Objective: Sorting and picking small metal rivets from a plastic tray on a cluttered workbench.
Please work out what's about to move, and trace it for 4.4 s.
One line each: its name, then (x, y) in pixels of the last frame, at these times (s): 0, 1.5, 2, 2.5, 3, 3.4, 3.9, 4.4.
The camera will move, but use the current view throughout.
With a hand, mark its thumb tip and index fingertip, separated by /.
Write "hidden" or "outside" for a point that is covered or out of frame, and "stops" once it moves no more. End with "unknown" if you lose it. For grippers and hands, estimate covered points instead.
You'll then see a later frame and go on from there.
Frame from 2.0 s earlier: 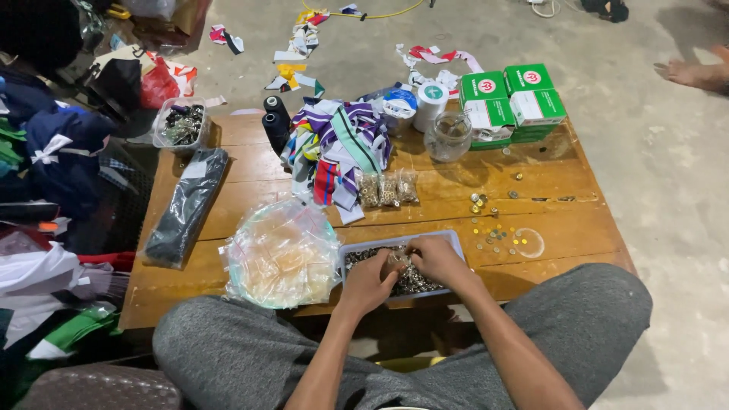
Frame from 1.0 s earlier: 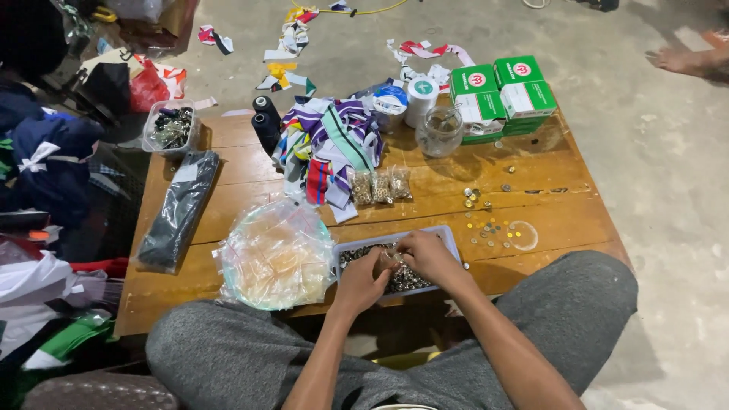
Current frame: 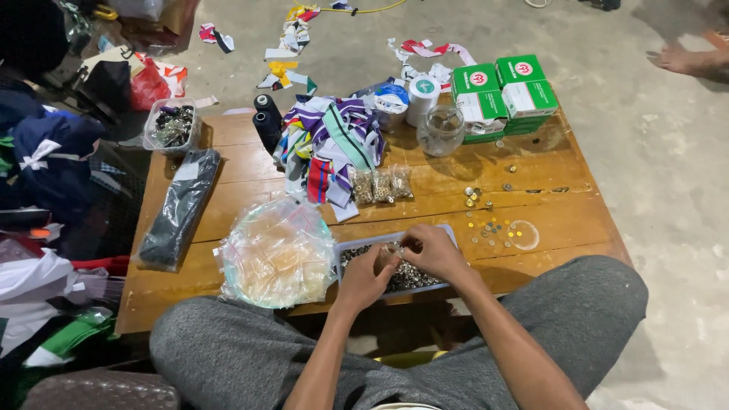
small clear plastic bag of rivets: (387, 259) (382, 260) (384, 260) (393, 259) (371, 255) stops
left hand: (395, 265)/(394, 252) (391, 267)/(386, 252) (394, 266)/(390, 255) (404, 262)/(394, 267) (380, 250)/(380, 244) (381, 255)/(378, 247) (381, 246)/(380, 245) (379, 246)/(378, 247)
right hand: (402, 254)/(404, 245) (421, 252)/(422, 247) (408, 260)/(405, 253) (415, 244)/(405, 245) (405, 266)/(401, 248) (402, 248)/(396, 243) (389, 255)/(410, 267) (397, 253)/(397, 250)

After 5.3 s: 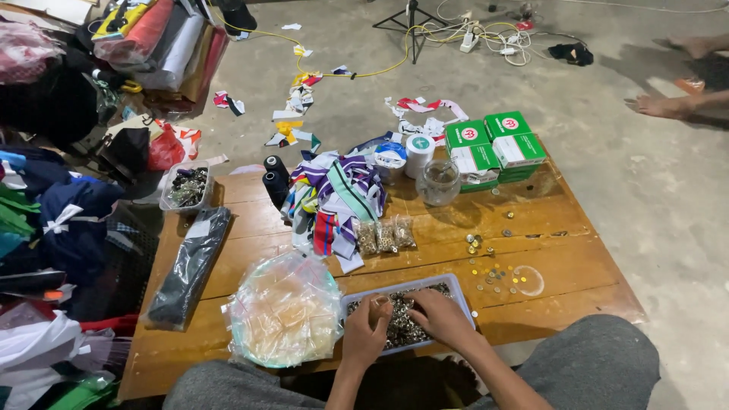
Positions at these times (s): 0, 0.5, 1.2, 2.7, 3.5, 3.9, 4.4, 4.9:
small clear plastic bag of rivets: (380, 310) (386, 312) (385, 312) (395, 317) stops
left hand: (392, 306)/(390, 303) (396, 311)/(393, 305) (395, 309)/(392, 307) (406, 324)/(402, 304) (409, 323)/(404, 307) (412, 323)/(406, 308) (410, 326)/(403, 308) (410, 317)/(407, 307)

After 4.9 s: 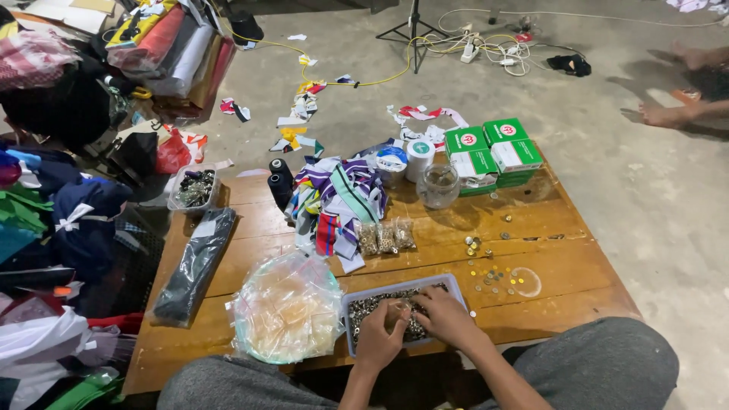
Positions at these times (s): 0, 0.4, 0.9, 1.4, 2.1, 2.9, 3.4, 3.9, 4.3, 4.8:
right hand: (413, 313)/(412, 299) (414, 312)/(411, 305) (416, 308)/(411, 298) (421, 309)/(415, 304) (414, 319)/(413, 314) (416, 313)/(411, 305) stops

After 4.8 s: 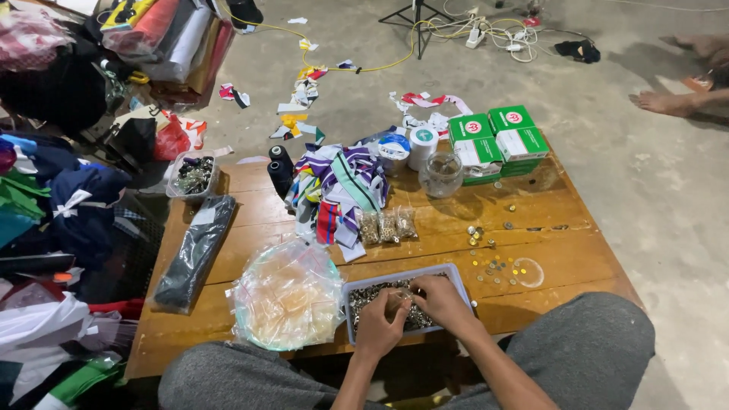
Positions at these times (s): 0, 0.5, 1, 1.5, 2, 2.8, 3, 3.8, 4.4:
small clear plastic bag of rivets: (399, 302) (398, 303) (394, 303) (396, 301) (396, 301) (391, 297) (388, 297) stops
left hand: (409, 304)/(406, 295) (409, 304)/(404, 296) (405, 310)/(404, 295) (406, 299)/(406, 294) (405, 300)/(405, 297) (402, 295)/(402, 296) (400, 294)/(400, 294) (395, 292)/(395, 290) (393, 295)/(393, 292)
right hand: (411, 300)/(410, 293) (412, 295)/(415, 294) (398, 297)/(394, 293) (417, 297)/(419, 278) (416, 317)/(399, 287) (413, 289)/(407, 283) (416, 286)/(404, 281) (428, 292)/(411, 277) (417, 288)/(409, 276)

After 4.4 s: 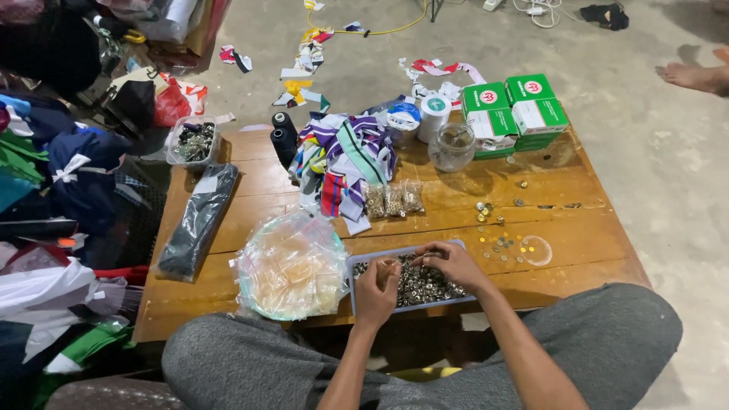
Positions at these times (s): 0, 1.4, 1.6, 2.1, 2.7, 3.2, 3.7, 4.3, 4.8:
small clear plastic bag of rivets: (387, 271) (398, 274) (398, 275) (395, 273) (398, 274) stops
left hand: (397, 270)/(398, 267) (409, 273)/(409, 269) (410, 274)/(409, 270) (405, 274)/(404, 269) (409, 274)/(407, 268) (409, 274)/(406, 273) (412, 276)/(409, 269) (414, 291)/(407, 273) (415, 283)/(410, 269)
right hand: (422, 264)/(415, 252) (423, 272)/(416, 261) (421, 267)/(416, 259) (435, 250)/(419, 247) (427, 255)/(421, 251) (429, 262)/(415, 253) (430, 263)/(417, 249) (424, 271)/(403, 264) (429, 269)/(420, 250)

